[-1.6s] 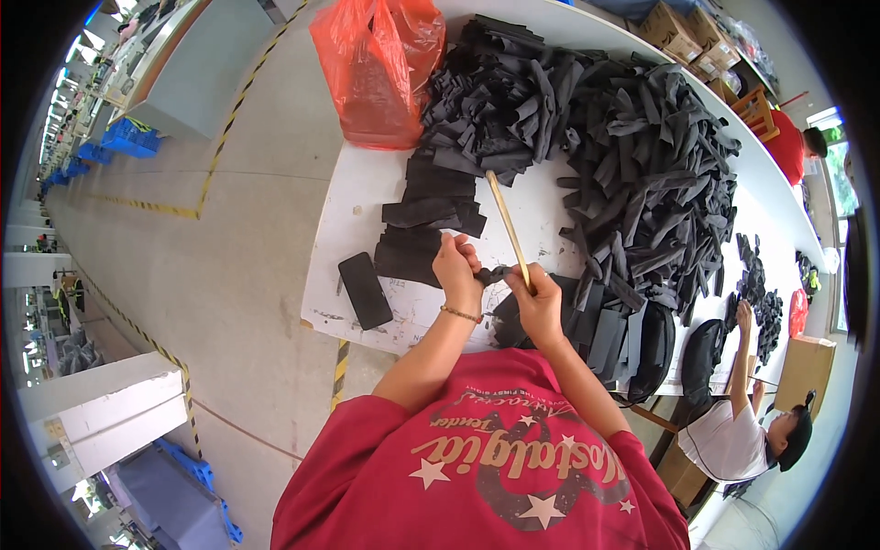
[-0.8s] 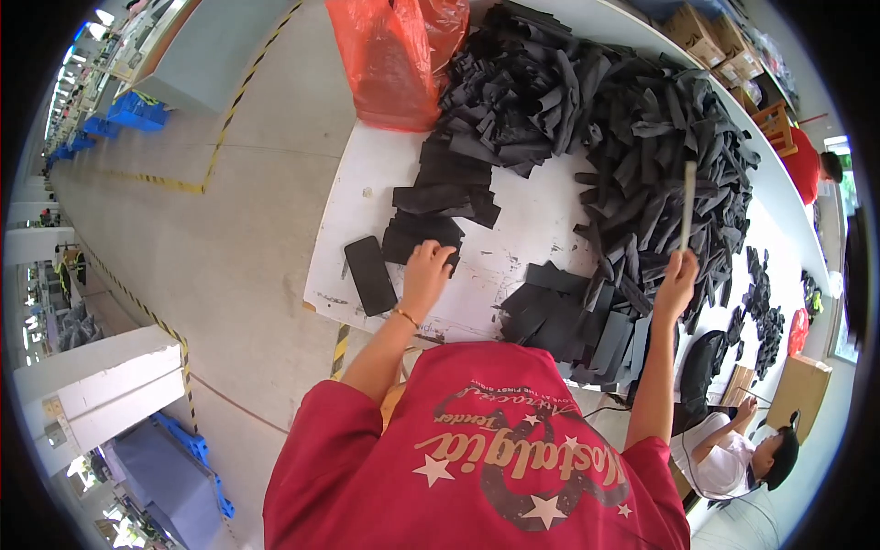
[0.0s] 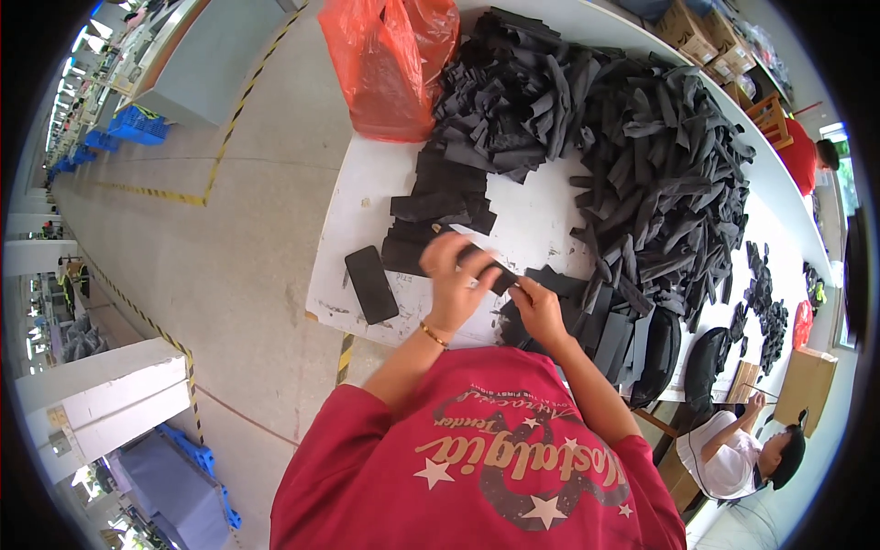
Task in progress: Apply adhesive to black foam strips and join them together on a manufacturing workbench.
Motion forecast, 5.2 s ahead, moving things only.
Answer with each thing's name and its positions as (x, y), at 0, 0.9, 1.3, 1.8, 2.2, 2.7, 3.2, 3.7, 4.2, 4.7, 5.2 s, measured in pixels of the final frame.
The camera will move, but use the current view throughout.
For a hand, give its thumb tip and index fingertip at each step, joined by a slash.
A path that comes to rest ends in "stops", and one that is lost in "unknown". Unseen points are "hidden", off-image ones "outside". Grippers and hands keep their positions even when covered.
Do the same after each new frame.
flat wooden stick: (503, 269) (507, 310) (514, 341) (565, 238) (671, 233) (618, 233) (498, 277) (469, 261) (485, 297) (553, 247) (681, 236)
black foam strip: (485, 269) (477, 271) (455, 278) (564, 289) (601, 295) hidden hidden hidden hidden hidden hidden
black foam strip: hidden hidden hidden hidden (423, 264) (420, 263) (438, 262) (466, 268) (455, 262) (508, 283) (587, 290)
left hand: (489, 272)/(481, 261) (435, 224)/(457, 228) (425, 226)/(437, 230) (548, 279)/(544, 264) (580, 310)/(569, 328) (439, 260)/(438, 256) (450, 257)/(450, 253) (459, 249)/(464, 246) (438, 227)/(447, 234) (464, 223)/(478, 233) (546, 311)/(539, 329)
right hand: (516, 293)/(517, 282) (528, 343)/(531, 341) (542, 373)/(550, 369) (557, 293)/(555, 292) (631, 270)/(623, 274) (634, 279)/(637, 271) (540, 298)/(538, 290) (501, 297)/(496, 286) (513, 331)/(516, 333) (525, 292)/(530, 281) (640, 262)/(630, 269)

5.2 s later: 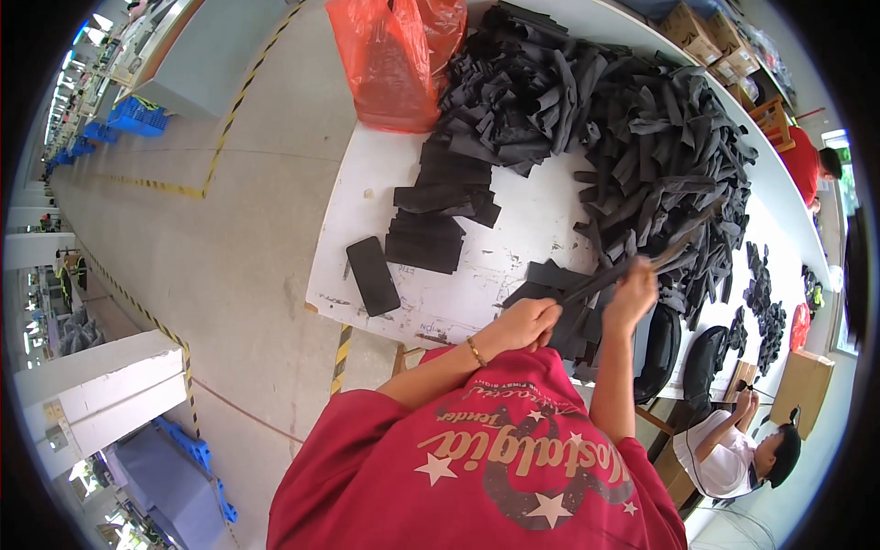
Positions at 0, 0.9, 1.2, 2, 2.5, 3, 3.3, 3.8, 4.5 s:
flat wooden stick: (686, 235) (501, 274) (481, 262) (498, 297) (508, 234) (729, 231) (704, 223) (677, 216) (732, 244)
black foam strip: (421, 257) (446, 257) (472, 253) (464, 250) (504, 273) (659, 250) (645, 261) (624, 272) hidden
left hand: (551, 305)/(543, 323) (455, 254)/(454, 250) (456, 238)/(448, 232) (460, 224)/(465, 235) (459, 217)/(474, 230) (514, 314)/(509, 324) (438, 255)/(439, 241) (525, 249)/(521, 226) (443, 253)/(445, 244)
right hand: (645, 259)/(635, 266) (539, 291)/(539, 285) (508, 285)/(508, 273) (520, 325)/(523, 329) (518, 287)/(526, 276) (695, 254)/(686, 262) (679, 260)/(673, 275) (657, 263)/(652, 272) (714, 271)/(714, 283)

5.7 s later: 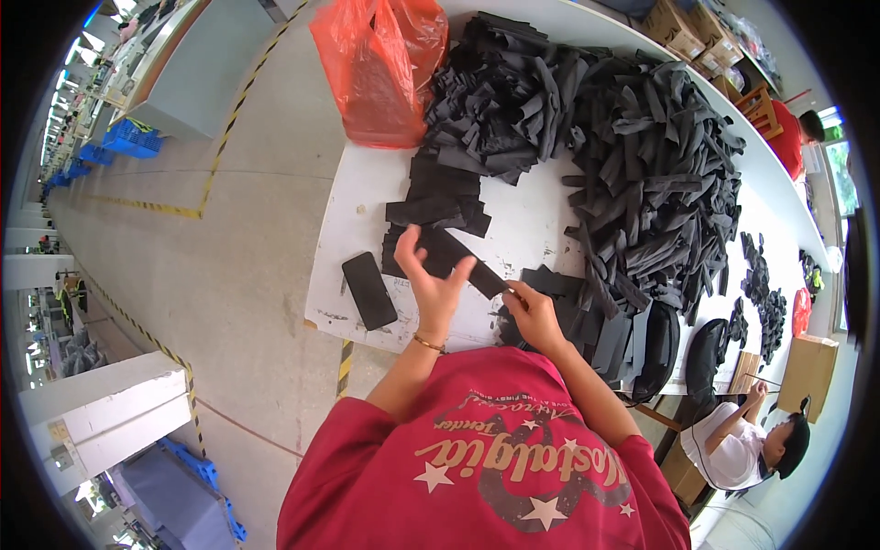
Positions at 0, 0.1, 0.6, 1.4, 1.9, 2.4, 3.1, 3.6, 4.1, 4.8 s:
flat wooden stick: (481, 275) (473, 280) (491, 300) (512, 362) (475, 322) (698, 227) (497, 290) (468, 272) (491, 307) (562, 230)
black foam strip: (463, 263) (465, 274) (468, 269) (463, 260) (500, 333) (643, 266) hidden hidden hidden hidden
black foam strip: hidden hidden hidden hidden hidden (414, 271) (436, 272) (470, 279) (460, 272) (509, 276)
left hand: (461, 249)/(427, 232) (457, 250)/(465, 243) (460, 239)/(469, 246) (436, 209)/(444, 214) (440, 238)/(451, 241) (483, 307)/(482, 306) (443, 268)/(444, 263) (458, 252)/(474, 252) (446, 237)/(456, 246) (463, 236)/(477, 244)
right hand: (508, 297)/(507, 285) (499, 304)/(499, 292) (509, 328)/(513, 329) (550, 368)/(551, 371) (504, 361)/(509, 347) (666, 268)/(665, 270) (540, 313)/(538, 305) (503, 307)/(497, 296) (514, 335)/(517, 339) (526, 279)/(528, 274)

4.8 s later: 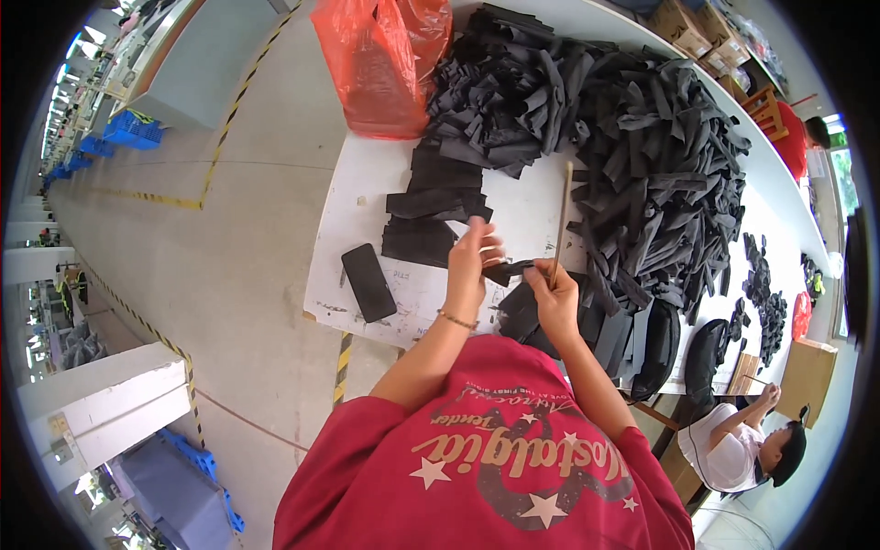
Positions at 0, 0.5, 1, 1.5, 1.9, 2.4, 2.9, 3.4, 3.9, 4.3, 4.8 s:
flat wooden stick: (562, 224) (692, 233) (551, 231) (498, 264) (459, 248) (491, 285) (530, 285) (610, 208) (704, 208) (553, 240) (514, 248)
black foam strip: (509, 269) (596, 275) hidden hidden hidden hidden hidden hidden hidden hidden hidden
black foam strip: hidden (414, 250) (421, 249) (460, 254) (466, 257) (471, 257) (483, 268) (555, 271) hidden hidden hidden
black foam strip: hidden hidden hidden hidden hidden hidden hidden (420, 204) (420, 204) (427, 209) (439, 221)
left hand: (464, 228)/(477, 237) (560, 302)/(550, 321) (438, 239)/(437, 237) (473, 254)/(475, 249) (458, 235)/(471, 234) (464, 226)/(472, 230) (443, 216)/(457, 221) (549, 283)/(544, 301) (457, 234)/(454, 235) (431, 203)/(425, 199) (438, 224)/(437, 217)
right hand: (526, 273)/(528, 268) (647, 253)/(640, 253) (597, 270)/(597, 263) (525, 279)/(524, 267) (498, 281)/(500, 275) (505, 305)/(508, 308) (536, 328)/(549, 316) (573, 253)/(569, 257) (686, 246)/(689, 245) (577, 283)/(582, 278) (551, 278)/(556, 269)

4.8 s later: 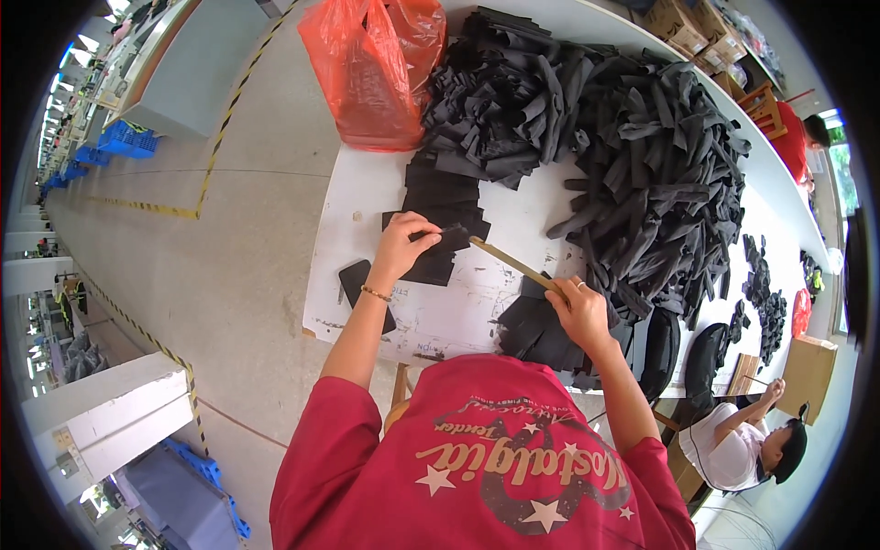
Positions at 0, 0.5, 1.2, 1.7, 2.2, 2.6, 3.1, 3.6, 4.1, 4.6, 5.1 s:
flat wooden stick: (516, 264) (506, 269) (505, 303) (476, 264) (492, 294) (514, 369) (513, 240) (761, 252) (569, 235) (519, 263) (514, 264)
black foam strip: (439, 238) (488, 266) (470, 286) (473, 276) (478, 269) (442, 267) (525, 292) (697, 268) hidden hidden hidden
black foam strip: hidden hidden hidden hidden hidden hidden hidden (426, 221) (429, 222) (450, 225) (495, 260)
left hand: (438, 239)/(436, 233) (491, 263)/(492, 258) (477, 281)/(480, 274) (463, 252)/(455, 236) (468, 235)/(479, 241) (400, 217)/(415, 223) (505, 263)/(509, 268) (520, 311)/(515, 320) (433, 221)/(432, 213) (436, 217)/(434, 213) (495, 257)/(496, 251)
right hand: (553, 294)/(558, 285) (528, 295)/(527, 267) (530, 322)/(525, 302) (513, 310)/(504, 287) (510, 325)/(505, 321) (555, 389)/(556, 382) (526, 292)/(533, 296) (721, 271)/(716, 272) (597, 285)/(600, 280) (557, 298)/(559, 291) (536, 285)/(535, 271)

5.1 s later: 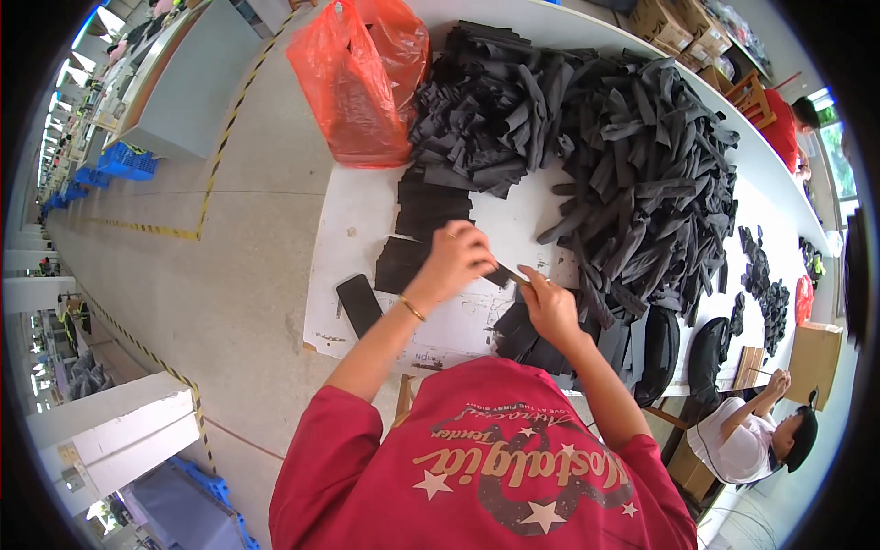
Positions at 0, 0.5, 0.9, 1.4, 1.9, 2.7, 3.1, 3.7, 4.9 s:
flat wooden stick: (506, 271) (471, 269) (510, 338) (526, 242) (747, 246) (513, 271) (488, 257) (488, 295) (661, 221)
black foam strip: (485, 267) (466, 268) (458, 280) (536, 291) (660, 259) hidden hidden hidden hidden
black foam strip: hidden hidden hidden hidden (443, 243) (449, 249) (493, 266) (463, 265) (594, 301)
left hand: (486, 264)/(486, 259) (459, 247)/(470, 249) (426, 227)/(438, 232) (530, 285)/(528, 273) (548, 332)/(542, 348) (445, 245)/(445, 241) (483, 254)/(475, 243) (452, 232)/(464, 241) (566, 323)/(555, 341)
right hand: (529, 290)/(526, 276) (502, 312)/(502, 305) (538, 372)/(546, 371) (538, 292)/(538, 294) (696, 248)/(682, 255) (559, 293)/(558, 284) (517, 294)/(517, 278) (509, 330)/(513, 329) (633, 271)/(627, 285)

